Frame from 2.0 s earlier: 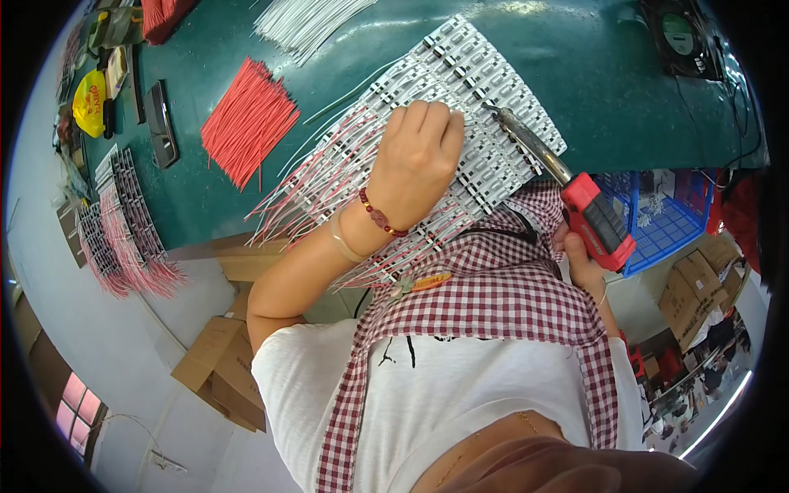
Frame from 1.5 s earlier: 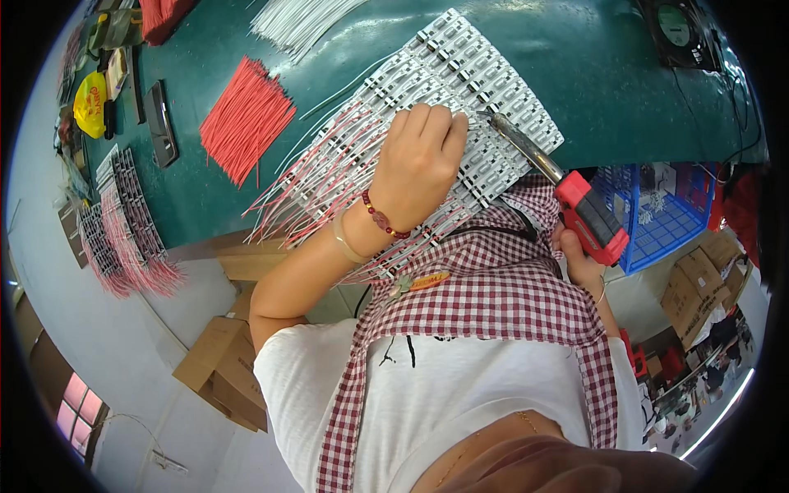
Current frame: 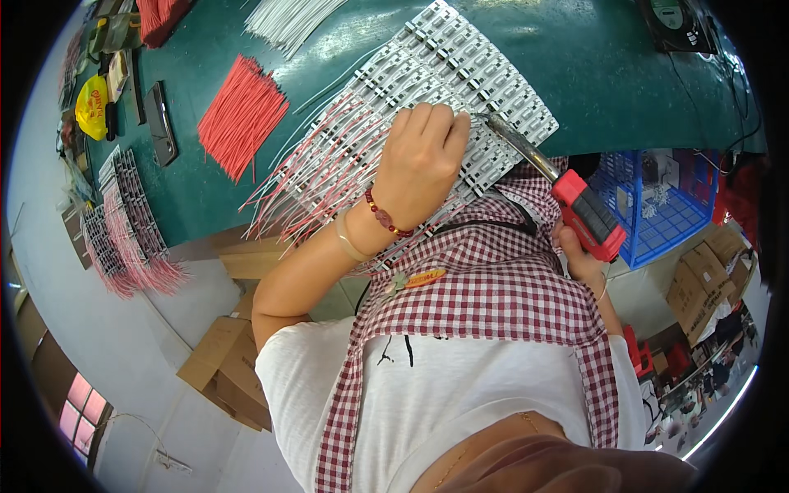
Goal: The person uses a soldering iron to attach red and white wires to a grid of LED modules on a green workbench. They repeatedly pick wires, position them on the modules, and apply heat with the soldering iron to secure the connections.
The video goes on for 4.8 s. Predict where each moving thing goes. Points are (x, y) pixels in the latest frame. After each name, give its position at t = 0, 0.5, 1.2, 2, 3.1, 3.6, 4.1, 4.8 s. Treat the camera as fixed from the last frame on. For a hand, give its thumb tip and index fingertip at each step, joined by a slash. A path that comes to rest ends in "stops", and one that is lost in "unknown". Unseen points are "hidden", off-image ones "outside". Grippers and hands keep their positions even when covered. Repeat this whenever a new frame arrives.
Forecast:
red soldering gun: (571, 191) (572, 192) (585, 198) (589, 205) (588, 209) (584, 214) (588, 218) (581, 222)
small bunch of white wires: (465, 115) (468, 117) (474, 121) (479, 129) (479, 129) (487, 140) (488, 141) (494, 145)
right hand: (554, 228)/(554, 218) (555, 231)/(555, 219) (574, 242)/(570, 206) (574, 244)/(570, 219) (568, 247)/(563, 237) (569, 252)/(564, 238) (569, 252)/(564, 240) (566, 254)/(561, 244)

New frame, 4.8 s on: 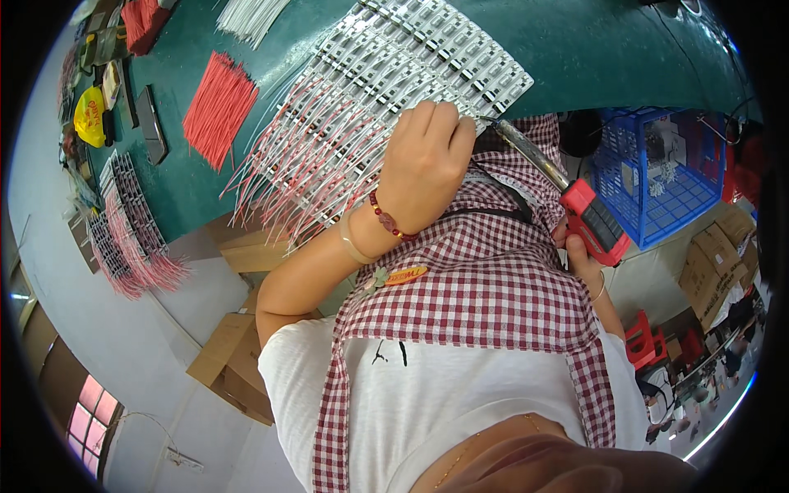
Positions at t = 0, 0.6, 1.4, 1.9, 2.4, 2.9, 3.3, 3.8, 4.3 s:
red soldering gun: (579, 200) (664, 133) (673, 80) (622, 62) (651, 75) (647, 76) (656, 79) (672, 79) (549, 42)
small bunch of red wires: hidden hidden hidden hidden hidden (220, 100) (211, 118) (275, 32) (281, 101)
left hand: (459, 135)/(470, 123) (465, 139)/(479, 120) (641, 134)/(644, 118) (562, 66)/(576, 87) (242, 96)/(224, 84) (217, 93)/(210, 93) (180, 117)/(180, 94) (274, 44)/(285, 32) (354, 55)/(362, 36)
right hand: (565, 236)/(559, 226) (679, 170)/(635, 140) (682, 127)/(679, 114) (649, 99)/(641, 103) (678, 107)/(615, 69) (677, 106)/(613, 78) (685, 109)/(623, 89) (696, 122)/(627, 81) (560, 84)/(539, 96)

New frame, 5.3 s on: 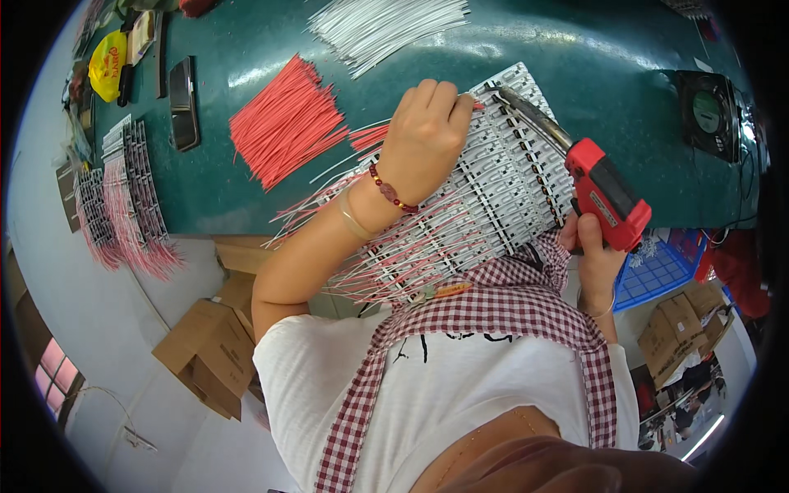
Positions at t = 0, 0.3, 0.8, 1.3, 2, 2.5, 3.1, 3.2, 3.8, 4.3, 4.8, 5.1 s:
red soldering gun: (592, 170) (582, 169) (614, 182) (591, 186) (592, 186) (591, 188) (579, 186) (579, 187) (599, 202) (585, 202) (599, 209) (596, 213)
small bunch of red wires: (374, 134) (374, 134) (375, 132) (376, 140) (378, 144) (379, 145) (382, 145) (382, 146) (382, 156) (389, 165) (388, 169) (396, 179)
left hand: (458, 116)/(468, 102) (458, 117)/(469, 102) (461, 119)/(469, 103) (466, 130)/(476, 117) (466, 130)/(476, 118) (465, 129)/(476, 117) (466, 129)/(474, 115) (466, 129)/(473, 115) (471, 136)/(484, 123) (473, 142)/(485, 126) (476, 142)/(484, 127) (479, 157)/(496, 141)
right hand: (568, 215)/(575, 207) (568, 213)/(575, 205) (607, 220)/(593, 192) (587, 225)/(576, 203) (583, 230)/(576, 207) (580, 230)/(577, 209) (566, 230)/(570, 213) (565, 231)/(571, 212) (590, 244)/(583, 211) (577, 244)/(573, 220) (590, 252)/(584, 215) (588, 255)/(581, 221)

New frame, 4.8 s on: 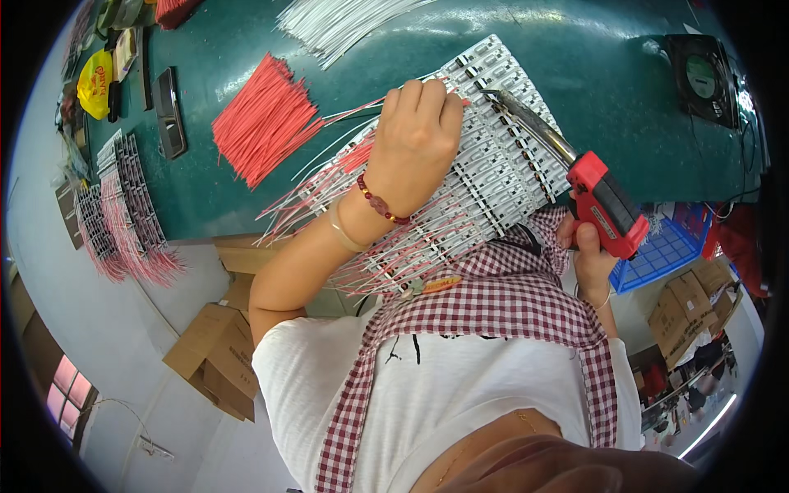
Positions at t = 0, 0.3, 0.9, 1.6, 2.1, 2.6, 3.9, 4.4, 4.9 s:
red soldering gun: (590, 180) (588, 185) (586, 192) (583, 197) (587, 204) (590, 211) (583, 211) (584, 219) (586, 221)
small bunch of red wires: (360, 154) (367, 164) (369, 165) (373, 168) (376, 172) (382, 180) (384, 181) stops
left hand: (449, 118)/(456, 101) (453, 133)/(469, 115) (454, 130)/(466, 116) (458, 143)/(476, 124) (460, 142)/(474, 125) (466, 155)/(482, 135) (470, 149)/(481, 135) (473, 159)/(489, 144) (474, 161)/(489, 144)
right hand: (583, 227)/(576, 188) (583, 230)/(574, 195) (571, 236)/(567, 219) (575, 242)/(569, 213) (573, 247)/(572, 209) (579, 254)/(570, 228) (563, 251)/(562, 236) (572, 262)/(564, 241) (568, 259)/(564, 247)

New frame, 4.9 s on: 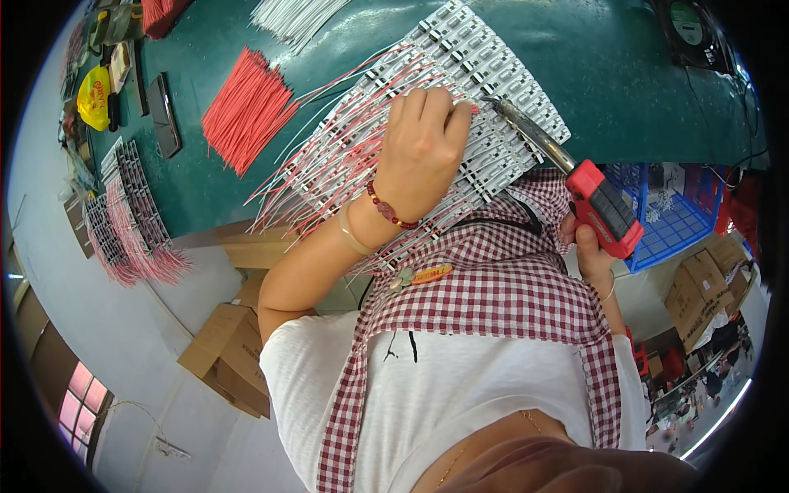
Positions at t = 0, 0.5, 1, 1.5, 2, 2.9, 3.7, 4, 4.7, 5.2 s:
red soldering gun: (587, 185) (576, 183) (592, 192) (579, 193) (583, 199) (601, 204) (578, 202) (591, 208) (577, 193) (592, 202)
small bunch of red wires: (367, 157) (369, 161) (367, 158) (375, 173) (376, 171) (373, 166) (381, 176) (381, 173) (374, 162) (374, 162)
left hand: (454, 126)/(468, 107) (454, 127)/(463, 110) (454, 127)/(468, 109) (461, 134)/(474, 119) (461, 133)/(474, 119) (462, 130)/(470, 118) (470, 139)/(480, 127) (468, 139)/(480, 127) (456, 132)/(466, 119) (455, 136)/(471, 117)
right hand: (571, 228)/(567, 215) (562, 223)/(563, 208) (576, 234)/(569, 223) (562, 236)/(561, 217) (558, 238)/(561, 223) (580, 247)/(570, 233) (560, 242)/(559, 232) (569, 248)/(563, 234) (562, 233)/(555, 231) (573, 242)/(567, 223)

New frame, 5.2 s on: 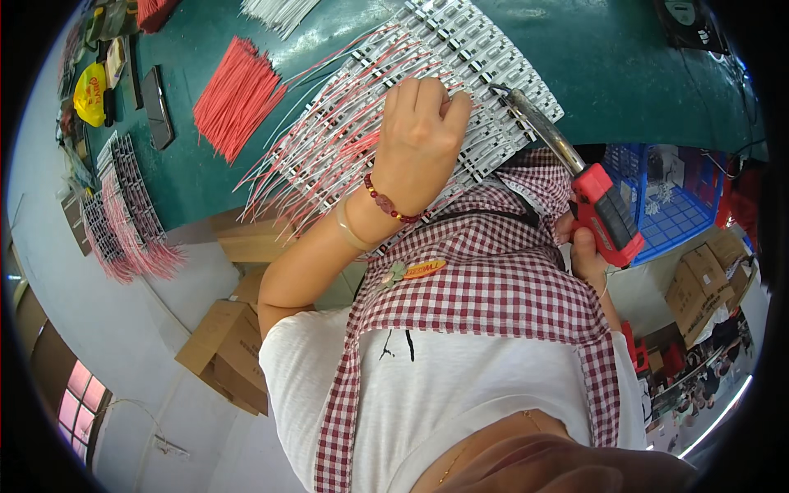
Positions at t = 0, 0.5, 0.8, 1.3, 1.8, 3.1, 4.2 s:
red soldering gun: (593, 187) hidden hidden (622, 188) (583, 191) (584, 204) (580, 205)
small bunch of red wires: (366, 144) (462, 108) (451, 116) (479, 114) (485, 117) (490, 121) (490, 124)
left hand: (449, 117)/(465, 98) (442, 109)/(452, 100) (434, 124)/(442, 116) (456, 125)/(472, 110) (464, 129)/(478, 118) (470, 138)/(485, 125) (469, 139)/(486, 128)

